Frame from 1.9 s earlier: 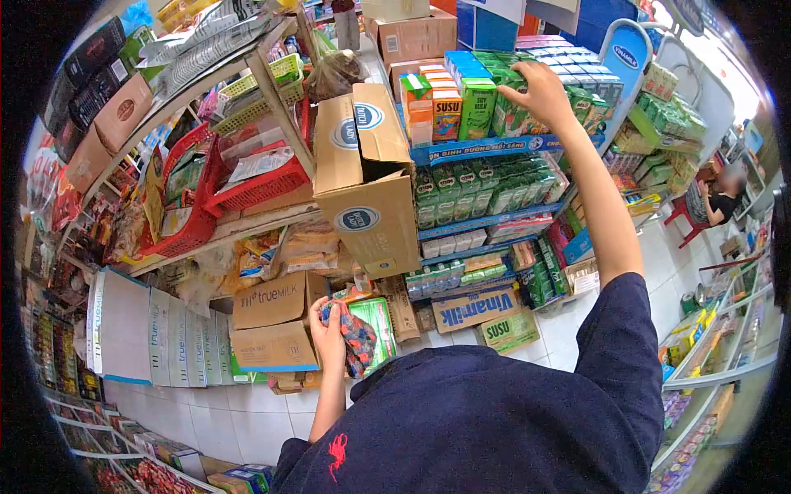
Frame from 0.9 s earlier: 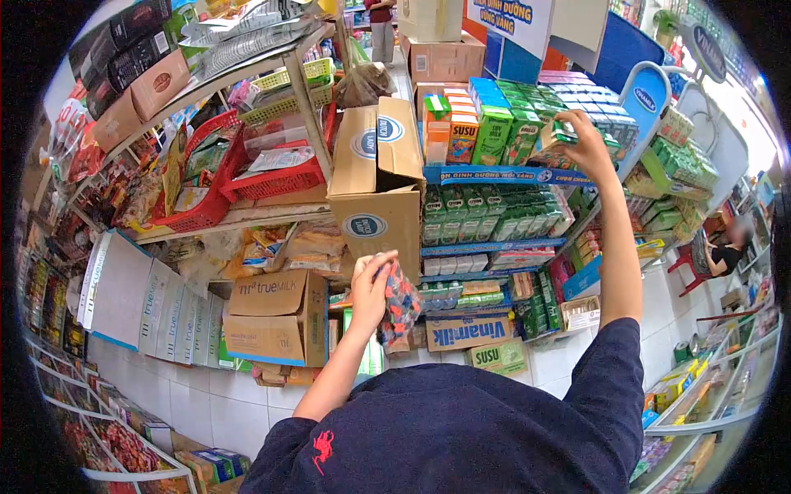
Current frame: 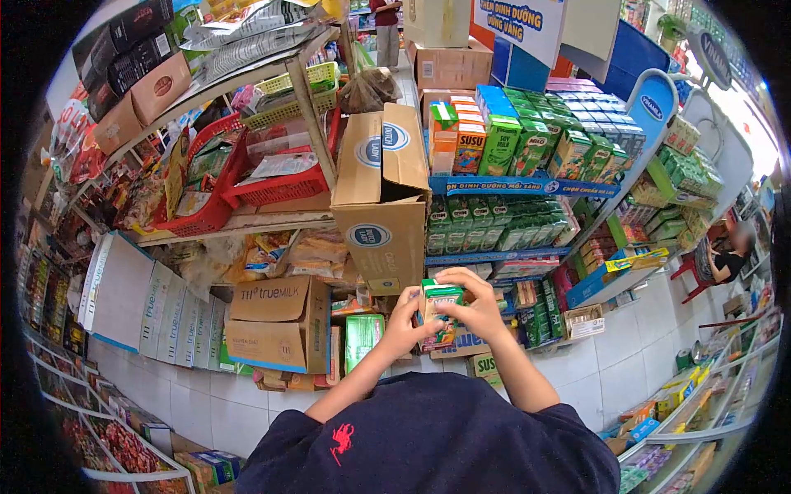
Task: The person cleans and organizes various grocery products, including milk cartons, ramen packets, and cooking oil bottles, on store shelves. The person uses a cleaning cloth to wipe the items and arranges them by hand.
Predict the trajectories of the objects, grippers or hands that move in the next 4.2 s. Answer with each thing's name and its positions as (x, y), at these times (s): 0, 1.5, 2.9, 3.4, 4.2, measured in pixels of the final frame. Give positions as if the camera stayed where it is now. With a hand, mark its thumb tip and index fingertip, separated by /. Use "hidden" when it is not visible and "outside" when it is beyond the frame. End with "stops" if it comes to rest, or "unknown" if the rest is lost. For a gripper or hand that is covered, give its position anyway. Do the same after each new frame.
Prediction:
multicolored patterned cleaning cloth: (429, 336) (421, 312) (436, 308) (446, 298) (449, 312)
green and cream milk carton pack: (442, 305) (395, 284) (410, 295) (418, 302) (423, 291)
left hand: (440, 324)/(437, 303) (380, 267)/(407, 267) (395, 270)/(428, 274) (400, 272)/(433, 276) (412, 262)/(443, 269)
right hand: (438, 307)/(439, 281) (410, 308)/(418, 282) (440, 310)/(429, 294) (450, 300)/(443, 279) (447, 314)/(443, 298)

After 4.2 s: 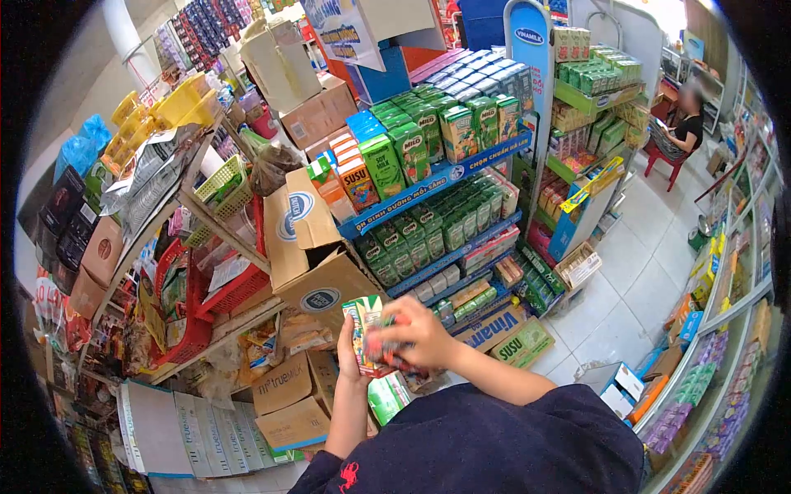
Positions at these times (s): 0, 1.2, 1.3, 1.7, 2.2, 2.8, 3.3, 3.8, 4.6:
multicolored patterned cleaning cloth: (391, 343) (402, 310) (400, 334) (411, 347) (390, 332) (379, 333) (389, 350) (393, 318) (401, 308)
green and cream milk carton pack: (367, 333) (383, 325) (378, 318) (383, 322) (368, 327) (362, 335) (355, 329) (383, 335) (382, 321)
left hand: (345, 313)/(376, 306) (363, 298)/(389, 296) (360, 295)/(388, 292) (367, 297)/(393, 296) (350, 304)/(376, 300) (340, 311)/(366, 307) (327, 313)/(354, 302) (358, 318)/(382, 308) (347, 297)/(388, 288)
right hand: (393, 345)/(375, 336) (404, 309)/(393, 293) (401, 334)/(387, 325) (415, 341)/(394, 337) (391, 330)/(375, 318) (383, 332)/(364, 323) (395, 337)/(370, 327) (397, 311)/(382, 294) (402, 308)/(388, 290)

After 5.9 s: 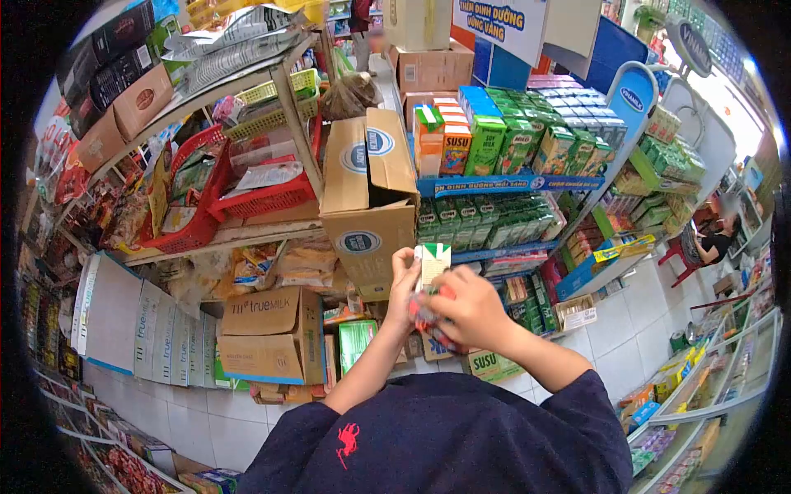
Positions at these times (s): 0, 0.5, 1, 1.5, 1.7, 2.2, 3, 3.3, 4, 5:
multicolored patterned cleaning cloth: (434, 317) (449, 307) (445, 309) (451, 325) (434, 322) (471, 316) (457, 279) (403, 278) (454, 292) (459, 313)
green and cream milk carton pack: (433, 274) (432, 286) (427, 281) (421, 289) (429, 281) (438, 301) (429, 309) (431, 279) (488, 300) (484, 274)
left hand: (417, 259)/(413, 250) (439, 273)/(436, 254) (428, 254)/(436, 252) (406, 250)/(428, 258) (419, 254)/(427, 253) (457, 313)/(448, 280) (403, 277)/(428, 264) (455, 281)/(417, 260) (439, 310)/(448, 285) (436, 265)/(457, 264)
right hand: (442, 319)/(426, 300) (453, 302)/(449, 276) (448, 311)/(441, 289) (453, 316)/(443, 299) (441, 319)/(429, 304) (466, 298)/(460, 282) (432, 338)/(443, 303) (426, 311)/(455, 258) (460, 325)/(505, 263) (502, 279)/(492, 239)

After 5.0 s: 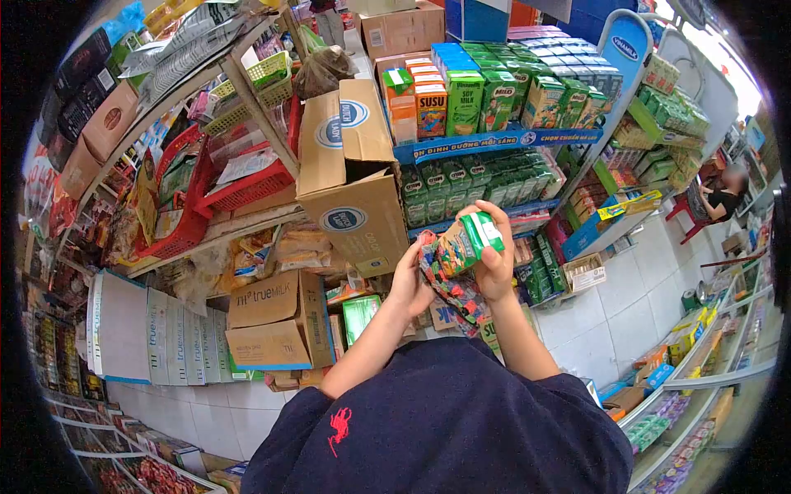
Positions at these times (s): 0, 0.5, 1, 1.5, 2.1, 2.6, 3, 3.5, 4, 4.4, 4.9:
multicolored patterned cleaning cloth: (451, 287) (434, 259) (345, 268) (345, 273) (359, 279) (378, 281) (394, 283) (387, 291) (393, 297) (387, 304) (384, 304)
green and cream milk carton pack: (468, 245) (483, 204) (531, 89) (543, 72) (545, 58) (559, 63) (546, 67) (543, 60) (531, 73) (528, 96) (516, 101)
left hand: (421, 237)/(445, 233) (422, 251)/(416, 223) (329, 265)/(317, 249) (326, 268)/(317, 253) (339, 271)/(332, 256) (361, 271)/(352, 253) (380, 274)/(373, 256) (370, 282)/(362, 264) (377, 288)/(370, 269) (371, 294)/(364, 275) (380, 299)/(369, 283)
right hand: (487, 249)/(476, 204) (497, 215)/(488, 168) (544, 93)/(527, 58) (564, 80)/(551, 48) (565, 65)/(568, 42) (577, 69)/(582, 46) (563, 73)/(566, 45) (565, 61)/(555, 30) (542, 70)/(512, 41) (536, 99)/(516, 69) (484, 138)/(477, 130)

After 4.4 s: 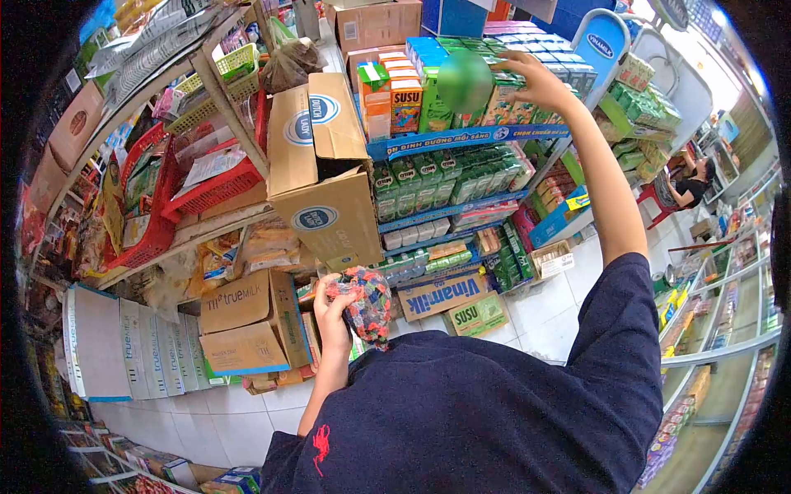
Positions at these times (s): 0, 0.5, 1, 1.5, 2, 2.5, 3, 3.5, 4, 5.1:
multicolored patterned cleaning cloth: (366, 304) (363, 304) (327, 343) (229, 416) outside (124, 480) (123, 484) hidden hidden outside
left hand: (349, 294)/(342, 276) (359, 299)/(346, 283) (303, 359)/(295, 337) (221, 438)/(219, 434) outside (118, 475)/(121, 478) outside outside stops
right hand: (511, 96)/(494, 66) (461, 135)/(455, 129) (352, 334)/(337, 318) (232, 396)/(225, 388) outside (136, 474)/(126, 469) (113, 474)/(115, 479) unknown

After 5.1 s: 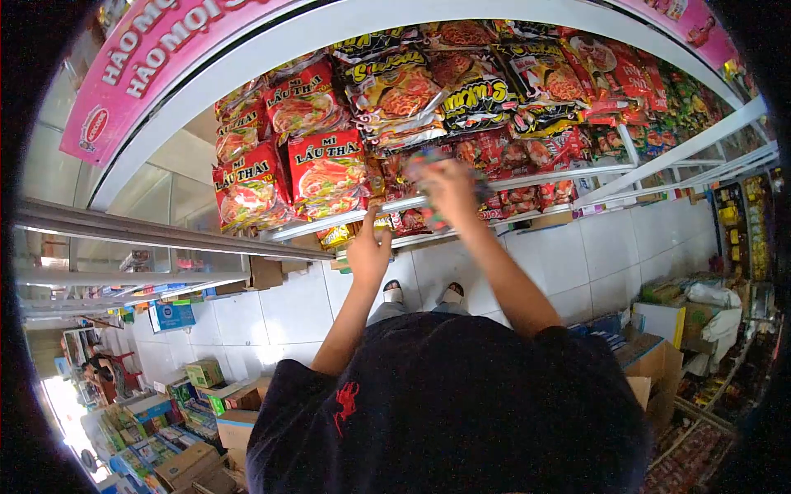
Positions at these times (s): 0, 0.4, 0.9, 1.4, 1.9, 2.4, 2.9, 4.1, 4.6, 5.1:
multicolored patterned cleaning cloth: (439, 183) (419, 186) (438, 184) (533, 183) (613, 157) (619, 160) (483, 169) (615, 187) (682, 184) (668, 146)
left hand: (386, 229)/(374, 206) (383, 235)/(369, 207) (383, 250)/(378, 223) (474, 204)/(473, 175) (498, 203)/(490, 165) (486, 213)/(491, 168) (429, 224)/(412, 195) (596, 224)/(598, 199) (675, 188)/(684, 173) (663, 162)/(671, 144)
right hand: (430, 188)/(421, 172) (392, 195)/(390, 182) (414, 186)/(418, 174) (535, 165)/(542, 154) (612, 149)/(615, 139) (620, 152)/(625, 145) (464, 181)/(453, 169) (617, 190)/(620, 179) (681, 232)/(682, 216) (688, 167)/(692, 156)

